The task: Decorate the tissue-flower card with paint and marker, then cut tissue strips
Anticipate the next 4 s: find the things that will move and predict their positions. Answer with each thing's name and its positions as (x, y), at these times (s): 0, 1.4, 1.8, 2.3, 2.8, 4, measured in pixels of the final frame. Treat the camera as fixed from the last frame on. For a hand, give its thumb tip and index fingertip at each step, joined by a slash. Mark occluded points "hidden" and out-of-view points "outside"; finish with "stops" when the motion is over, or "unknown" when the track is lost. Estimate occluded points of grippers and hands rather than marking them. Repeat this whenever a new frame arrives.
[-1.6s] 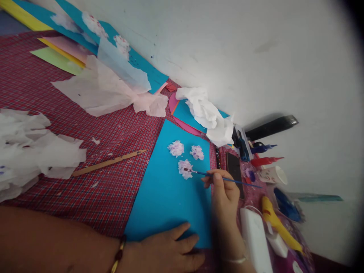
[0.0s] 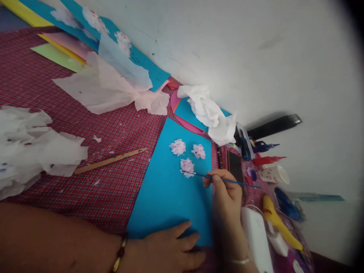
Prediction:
blue paintbrush: (221, 179) (243, 180) (240, 180) (227, 178) (235, 180) (228, 178)
right hand: (191, 171)/(185, 173) (213, 170)/(200, 175) (210, 171)/(196, 174) (200, 170)/(188, 173) (205, 171)/(191, 175) (199, 171)/(188, 173)

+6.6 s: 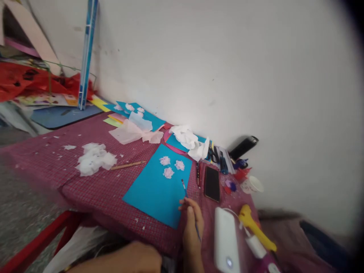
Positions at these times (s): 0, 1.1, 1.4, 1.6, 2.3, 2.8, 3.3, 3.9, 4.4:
blue paintbrush: (191, 209) (186, 184) (192, 184) (187, 183) (191, 187) (191, 185) (189, 184) (193, 179) (188, 174)
right hand: (169, 203)/(163, 197) (166, 171)/(162, 170) (172, 173)/(168, 173) (169, 171)/(165, 171) (170, 171)/(167, 171) (170, 170)/(167, 170) (168, 170)/(165, 171) (175, 171)/(173, 171) (174, 171)/(172, 171)

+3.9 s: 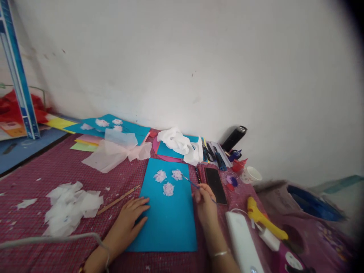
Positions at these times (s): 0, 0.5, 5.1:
blue paintbrush: (200, 190) (192, 187) (279, 186)
wooden pencil: (119, 199) (119, 199) (126, 168)
left hand: (123, 213)/(128, 206) (115, 217)/(123, 208) (119, 171)/(119, 183)
right hand: (179, 185)/(177, 185) (179, 187)/(176, 186) (242, 174)/(242, 166)

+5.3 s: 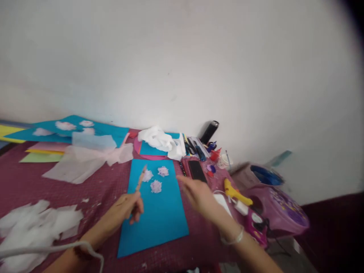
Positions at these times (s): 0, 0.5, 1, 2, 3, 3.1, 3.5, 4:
wooden pencil: (139, 184) (172, 198) (172, 186) (169, 180) (171, 187) (172, 187) (174, 170) (174, 170)
blue card with three tissue flowers: (154, 203) (154, 203) (152, 201) (140, 204) (146, 200) (147, 200) (144, 206) (144, 207)
left hand: (118, 190)/(118, 211) (121, 196)/(124, 204) (106, 182)/(107, 174) unknown
right hand: (164, 183)/(156, 173) (145, 191)/(143, 189) (154, 181)/(152, 182) (150, 178)/(144, 178) (159, 180)/(150, 179) (158, 179)/(151, 178) (159, 177)/(154, 177) (163, 155)/(168, 146)

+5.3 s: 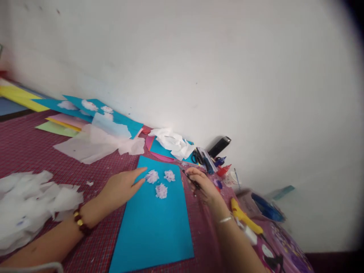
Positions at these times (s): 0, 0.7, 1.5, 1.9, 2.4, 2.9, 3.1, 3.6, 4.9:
black marker pen: (193, 182) (175, 190) (199, 178) (206, 187) (189, 178) (180, 181) (177, 179) (172, 178) (174, 175)
marker cap: hidden (158, 199) (160, 216) (161, 225) hidden hidden hidden hidden hidden
left hand: (123, 176)/(126, 170) (140, 202)/(132, 206) (142, 200)/(131, 215) (142, 223)/(135, 230) (139, 257)/(135, 250) (137, 264)/(130, 255) (141, 262)/(130, 256) (136, 265)/(131, 255) (141, 262)/(136, 251)
right hand: (165, 173)/(163, 172) (148, 189)/(145, 195) (178, 177)/(179, 185) (183, 178)/(181, 181) (171, 170)/(167, 174) (162, 174)/(160, 178) (158, 175)/(157, 177) (149, 176)/(149, 177) (154, 174)/(153, 177)

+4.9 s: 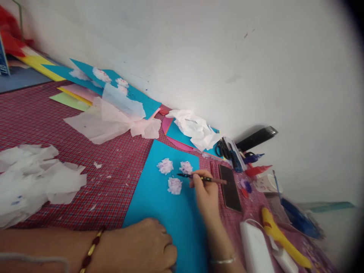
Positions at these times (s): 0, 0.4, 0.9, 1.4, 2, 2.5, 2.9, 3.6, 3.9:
blue card with three tissue flowers: (169, 203) (169, 203) (168, 220) (173, 218) stops
black marker pen: (202, 178) (212, 222) (207, 223) (208, 239) outside outside outside (208, 262) (204, 269)
marker cap: hidden hidden (157, 179) (158, 180) (155, 173) (154, 172) (149, 164) (153, 172) hidden
left hand: outside/(142, 260) (151, 250)/(140, 245) (144, 170)/(129, 174) (144, 171)/(129, 174) (142, 165)/(128, 171) (143, 165)/(129, 172) (137, 156)/(130, 169) (142, 165)/(126, 173) (141, 162)/(127, 174)
right hand: (173, 171)/(171, 174) (183, 208)/(178, 204) (175, 204)/(170, 199) (173, 220)/(168, 215) outside (172, 272)/(167, 265) (176, 264)/(173, 262) (181, 247)/(176, 243) (172, 256)/(169, 254)

